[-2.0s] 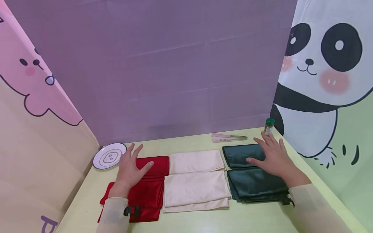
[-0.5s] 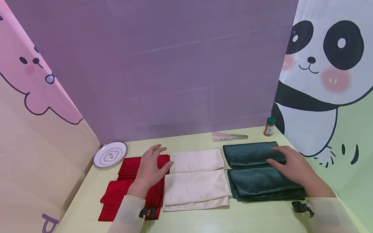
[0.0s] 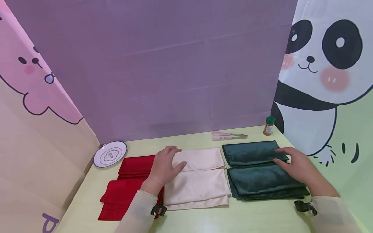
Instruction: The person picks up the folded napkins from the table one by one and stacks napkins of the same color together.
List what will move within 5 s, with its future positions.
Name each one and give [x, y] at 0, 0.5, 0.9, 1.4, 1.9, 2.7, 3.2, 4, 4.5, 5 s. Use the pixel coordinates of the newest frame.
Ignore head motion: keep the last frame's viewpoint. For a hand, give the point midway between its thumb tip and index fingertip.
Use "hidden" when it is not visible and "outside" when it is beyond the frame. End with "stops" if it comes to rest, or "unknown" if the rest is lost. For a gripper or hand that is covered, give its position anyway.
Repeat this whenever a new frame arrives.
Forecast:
dark green folded napkin: [266, 182] [266, 182] [266, 182] [266, 182] [266, 182] [266, 182] [267, 184] [265, 179] [266, 174] [266, 174]
left hand: [190, 155] [203, 158] [215, 161] [226, 163] [233, 167] [238, 171] [239, 174] [240, 169] [241, 164] [240, 160]
right hand: [277, 154] [283, 156] [287, 159] [290, 163] [291, 165] [291, 168] [291, 168] [291, 166] [292, 160] [287, 158]

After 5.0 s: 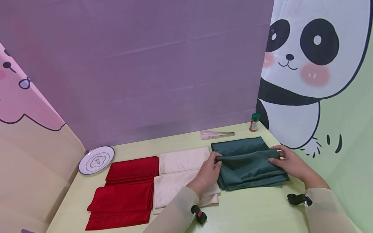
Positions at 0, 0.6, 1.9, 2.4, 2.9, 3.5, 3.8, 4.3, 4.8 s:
dark green folded napkin: [252, 169] [251, 171] [246, 158] [244, 155] [242, 152] [241, 150] stops
left hand: [228, 158] [230, 160] [228, 156] [227, 154] [225, 152] [224, 149] [226, 149] stops
right hand: [272, 153] [272, 155] [269, 149] [269, 147] [268, 142] [267, 141] [266, 142] [269, 144] [271, 146]

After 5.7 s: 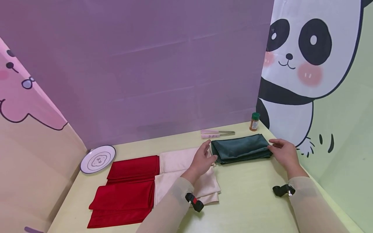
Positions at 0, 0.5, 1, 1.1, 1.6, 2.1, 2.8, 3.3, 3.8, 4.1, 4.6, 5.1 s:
cream folded napkin: [187, 187] [187, 187] [187, 187] [187, 187] [187, 187] [187, 187] [187, 187] [187, 189] [189, 190] [190, 192] stops
left hand: [219, 145] [209, 147] [198, 154] [195, 156] [186, 166] [178, 172] [170, 172] [169, 177] [170, 179] [170, 180] [171, 183] [172, 184]
right hand: [272, 142] [265, 140] [254, 142] [251, 143] [239, 149] [228, 155] [219, 164] [218, 172] [218, 174] stops

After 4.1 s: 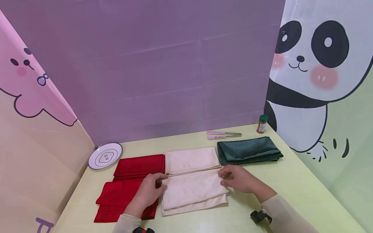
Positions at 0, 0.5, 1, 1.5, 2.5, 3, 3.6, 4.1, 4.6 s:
cream folded napkin: [195, 192] [196, 194] [196, 195] [196, 192] [195, 187] [195, 184] stops
right hand: [225, 176] [226, 177] [226, 176] [227, 170] [230, 175] [227, 170] stops

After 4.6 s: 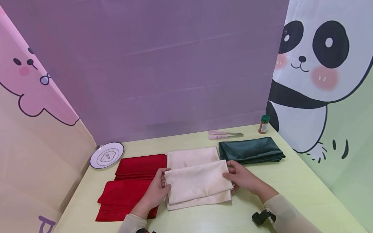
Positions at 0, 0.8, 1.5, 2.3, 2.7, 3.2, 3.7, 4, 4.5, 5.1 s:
cream folded napkin: [199, 184] [199, 181] [199, 177] [197, 173] [196, 169] [194, 162] [192, 156] stops
left hand: [179, 174] [177, 170] [179, 171] [177, 166] [175, 162] [173, 156] [171, 149] [169, 145] [169, 146] [172, 148]
right hand: [228, 168] [229, 165] [230, 162] [229, 158] [229, 152] [228, 146] [225, 141] stops

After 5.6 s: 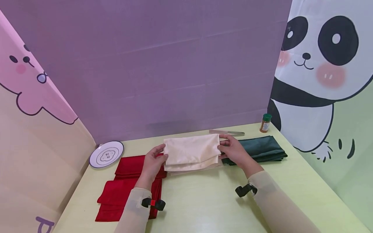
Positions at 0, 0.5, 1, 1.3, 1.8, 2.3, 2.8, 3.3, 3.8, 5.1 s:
left hand: [175, 148] [175, 150] [177, 152] [178, 154] [178, 155] [180, 155] [180, 155] [180, 155] [178, 152] [147, 166]
right hand: [224, 140] [223, 142] [224, 146] [224, 147] [224, 148] [224, 149] [224, 149] [224, 149] [221, 147] [201, 157]

